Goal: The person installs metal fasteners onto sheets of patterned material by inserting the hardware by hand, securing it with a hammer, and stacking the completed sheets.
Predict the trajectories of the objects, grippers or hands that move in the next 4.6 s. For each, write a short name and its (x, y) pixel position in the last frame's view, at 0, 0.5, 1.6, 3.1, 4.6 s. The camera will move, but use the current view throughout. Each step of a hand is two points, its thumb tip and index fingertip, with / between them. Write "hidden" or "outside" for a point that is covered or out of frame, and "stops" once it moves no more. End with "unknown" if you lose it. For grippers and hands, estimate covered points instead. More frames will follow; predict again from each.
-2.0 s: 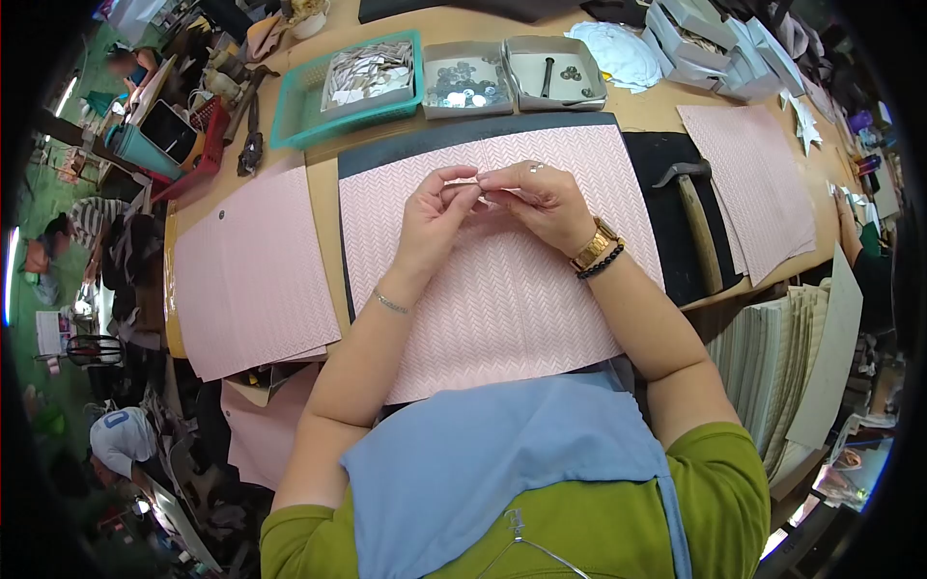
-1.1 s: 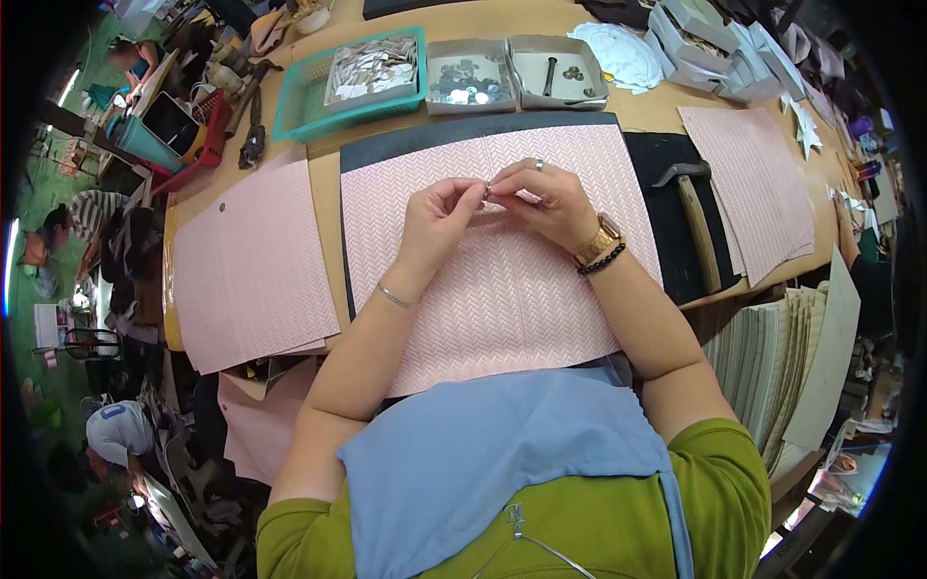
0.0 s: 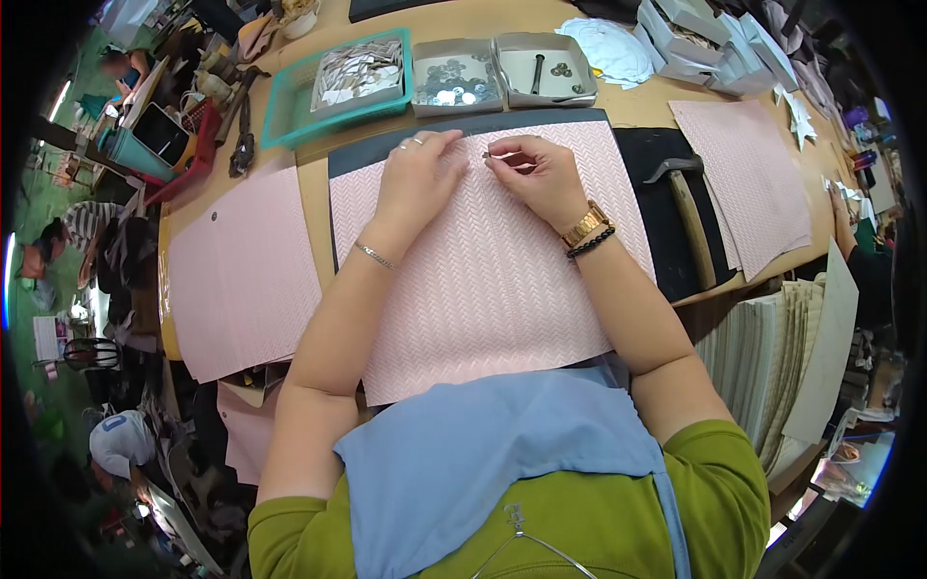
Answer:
pink patterned sheet: (488, 258) (488, 257) (488, 266) (482, 242) (470, 245)
metal snap fastener: (487, 155) (481, 159) (486, 179) (502, 189) (476, 162)
left hand: (463, 160)/(457, 136) (461, 146)/(463, 142) (468, 184)/(476, 184) (463, 144)/(459, 128) (462, 147)/(461, 125)
right hand: (491, 163)/(492, 151) (485, 169)/(486, 157) (500, 181)/(502, 177) (510, 198)/(508, 186) (489, 174)/(482, 161)

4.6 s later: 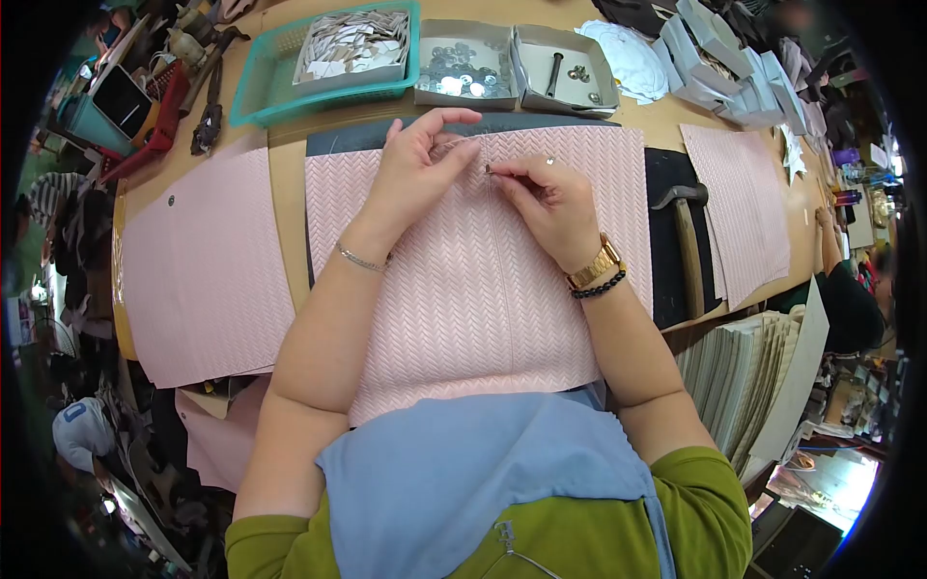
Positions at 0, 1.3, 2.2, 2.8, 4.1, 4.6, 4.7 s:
pink patterned sheet: (475, 266) (480, 271) (489, 321) (476, 321) (475, 328) (486, 315) (488, 314)
small white backing square: hidden hidden hidden hidden (418, 110) (502, 265) (503, 265)
left hand: (472, 149)/(473, 123) (476, 174)/(489, 148) (504, 294)/(495, 276) (502, 278)/(495, 269) (499, 281)/(498, 263) (494, 272)/(497, 236) (492, 269)/(491, 238)
right hand: (502, 185)/(497, 170) (511, 174)/(506, 161) (529, 287)/(526, 280) (333, 51)/(333, 31) (429, 103)/(417, 97) (513, 259)/(516, 247) (513, 259)/(517, 244)

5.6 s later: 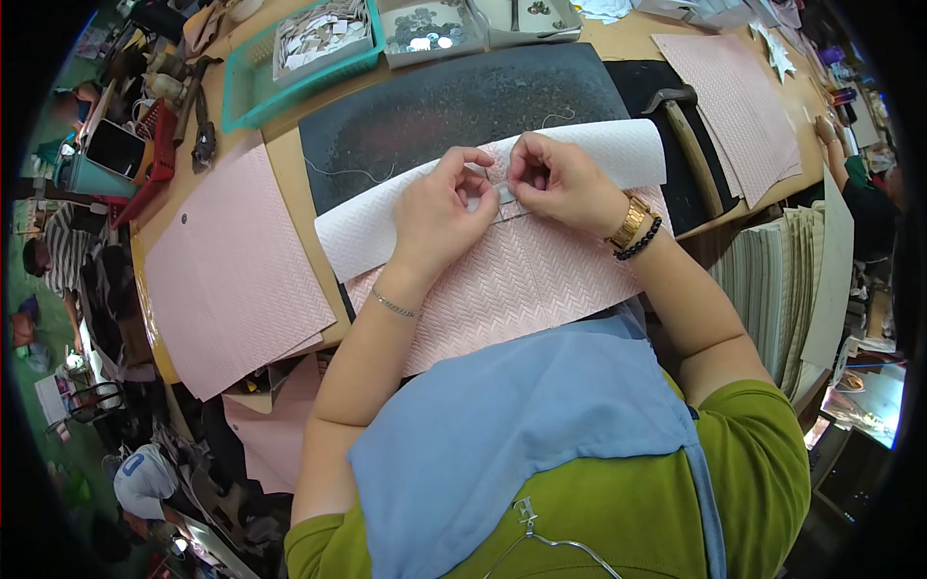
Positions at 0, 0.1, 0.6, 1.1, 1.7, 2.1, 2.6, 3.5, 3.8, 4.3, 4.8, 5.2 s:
wooden-handled hammer: (688, 145) (688, 145) (688, 145) (688, 145) (688, 145) (688, 145) (688, 145) (692, 137) (697, 144) (596, 199) (588, 198) (572, 196)
round metal washer: hidden hidden hidden hidden hidden hidden (491, 133) (505, 196) (506, 191) (503, 191) stops
left hand: (492, 193)/(483, 168) (491, 192)/(482, 165) (493, 195)/(488, 168) (506, 196)/(495, 196) (506, 195)/(495, 195) (506, 195)/(495, 195) (508, 209)/(494, 179) (500, 198)/(496, 191) (498, 201)/(495, 191) (493, 201)/(488, 194) (491, 202)/(486, 195) (500, 207)/(489, 182)
right hand: (515, 189)/(519, 177) (515, 188)/(519, 174) (513, 189)/(515, 175) (487, 61)/(493, 47) (438, 27)/(443, 26) (435, 29)/(436, 24) (498, 133)/(490, 119) (688, 156)/(705, 141) (677, 186)/(679, 157) (610, 254)/(608, 192) (604, 252)/(596, 193) (611, 245)/(584, 192)

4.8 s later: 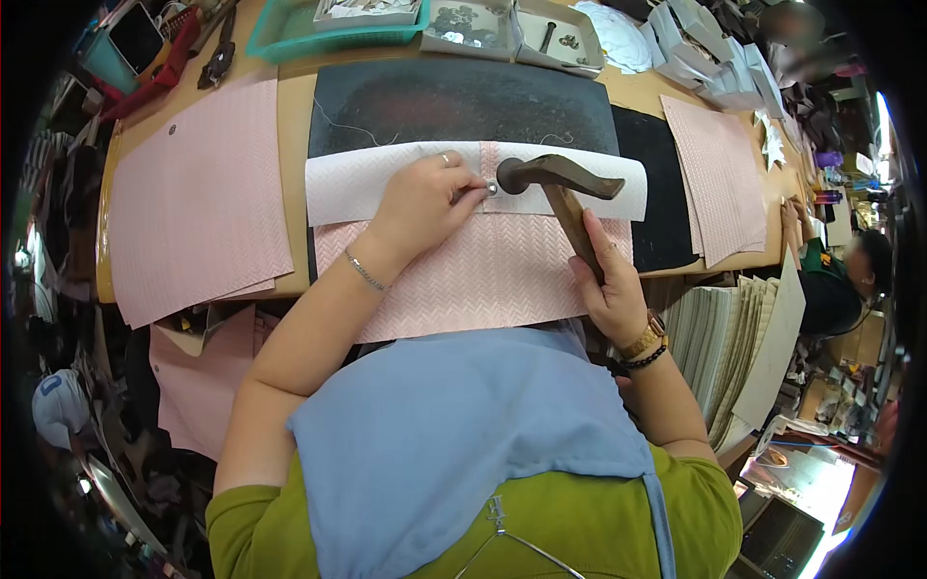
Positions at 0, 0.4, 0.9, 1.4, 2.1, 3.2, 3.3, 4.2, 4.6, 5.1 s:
pink patterned sheet: (475, 232) (474, 234) (467, 233) (468, 232) (486, 232) (303, 181) (230, 188) (196, 190) stops
pink patterned sheet: (723, 177) (723, 177) (723, 177) (723, 177) (723, 177) (723, 177) (723, 177) (512, 194) (479, 191) (482, 191)
wooden-handled hammer: (568, 214) (552, 208) (516, 198) (548, 206) (681, 185) (672, 185) stops
metal snap fastener: hidden hidden hidden hidden hidden (324, 71) (230, 91) (168, 122) stops
small white backing square: (490, 193) (487, 191) hidden hidden (499, 165) hidden hidden hidden hidden hidden
round metal washer: (491, 188) (488, 188) hidden hidden (499, 163) hidden hidden hidden hidden hidden
left hand: (480, 194)/(477, 187) (487, 200)/(484, 175) (489, 207)/(486, 161) (491, 212)/(484, 160) (332, 169)/(324, 143) (149, 186)/(150, 191) (100, 201)/(100, 194) (424, 234)/(401, 154) (331, 222)/(331, 167) (324, 161)/(334, 117)
right hand: (572, 265)/(579, 209) (581, 259)/(571, 203) (579, 243)/(537, 191) (574, 256)/(572, 197) (672, 205)/(686, 179) (697, 185)/(705, 178) (701, 185)/(705, 180) (540, 25)/(532, 19) (566, 40)/(565, 43) (570, 30)/(572, 26)

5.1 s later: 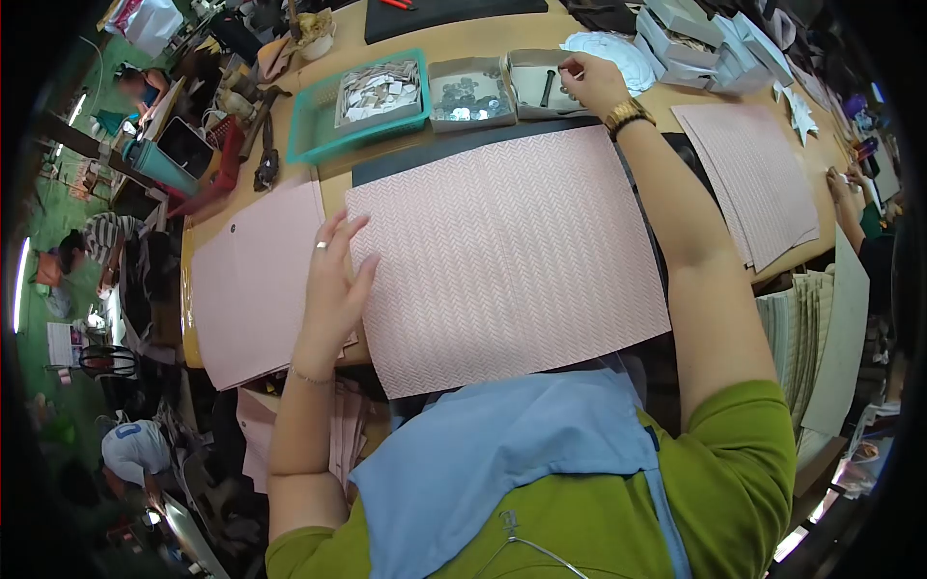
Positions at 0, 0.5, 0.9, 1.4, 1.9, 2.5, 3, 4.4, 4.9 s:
metal snap fastener: (559, 68) (486, 184) (484, 184) (487, 195) (492, 173) (487, 164) hidden (500, 144) (498, 149)
left hand: (364, 253)/(364, 217) (478, 185)/(482, 174) (475, 188)/(479, 177) (480, 195)/(486, 188) (474, 177)/(468, 163) (470, 153)/(464, 156) (470, 155)/(465, 157) (466, 146)/(464, 148) (462, 145)/(463, 147)
right hand: (560, 73)/(562, 68) (494, 196)/(487, 177) (493, 195)/(486, 176) (495, 203)/(487, 184) (497, 179)/(494, 164) (490, 171)/(490, 158) (483, 175)/(483, 167) (502, 154)/(505, 142) (498, 160)/(500, 152)

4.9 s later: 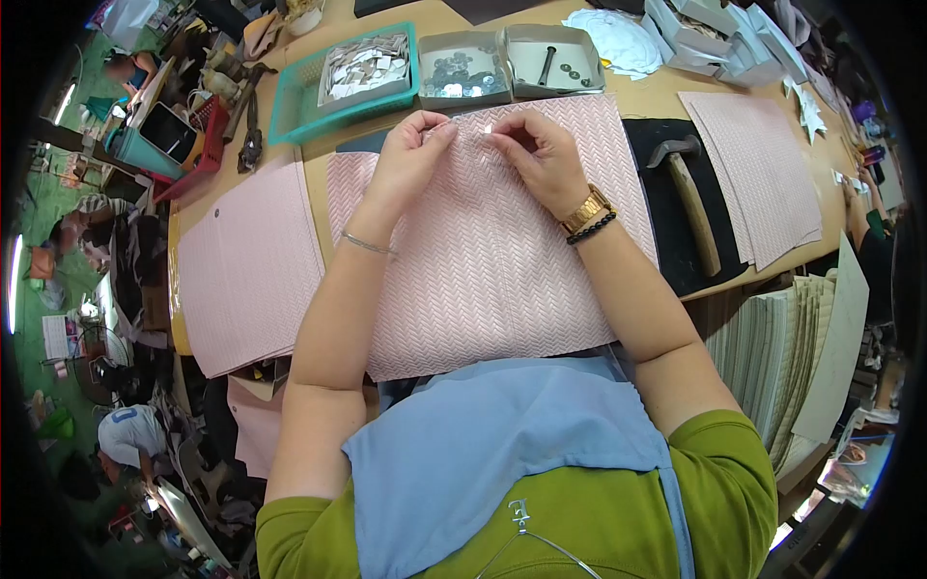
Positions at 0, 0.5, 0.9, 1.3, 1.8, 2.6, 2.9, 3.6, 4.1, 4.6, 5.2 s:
pink patterned sheet: (488, 240) (487, 240) (487, 239) (485, 240) (485, 242) (495, 277) (502, 287) (485, 283) (471, 284) (490, 287) (491, 285)
metal snap fastener: (490, 130) (489, 132) (472, 145) (469, 152) hidden hidden hidden hidden hidden hidden hidden
small white backing square: hidden hidden hidden hidden hidden hidden hidden hidden (370, 44) (499, 240) (498, 246)
left hand: (452, 125)/(453, 126) (446, 128)/(448, 129) (444, 128)/(444, 127) (447, 135)/(447, 135) (460, 173)/(447, 154) (479, 234)/(485, 226) (503, 276)/(500, 258) (500, 252)/(495, 246) (497, 257)/(492, 243) (497, 258)/(489, 216) (486, 248)/(483, 224)
right hand: (490, 143)/(493, 133) (493, 140)/(491, 129) (481, 156)/(476, 141) (479, 162)/(473, 148) (485, 154)/(479, 137) (525, 213)/(520, 217) (545, 268)/(535, 260) (393, 55)/(397, 48) (371, 54)/(368, 45) (509, 240)/(507, 232) (508, 241)/(514, 233)

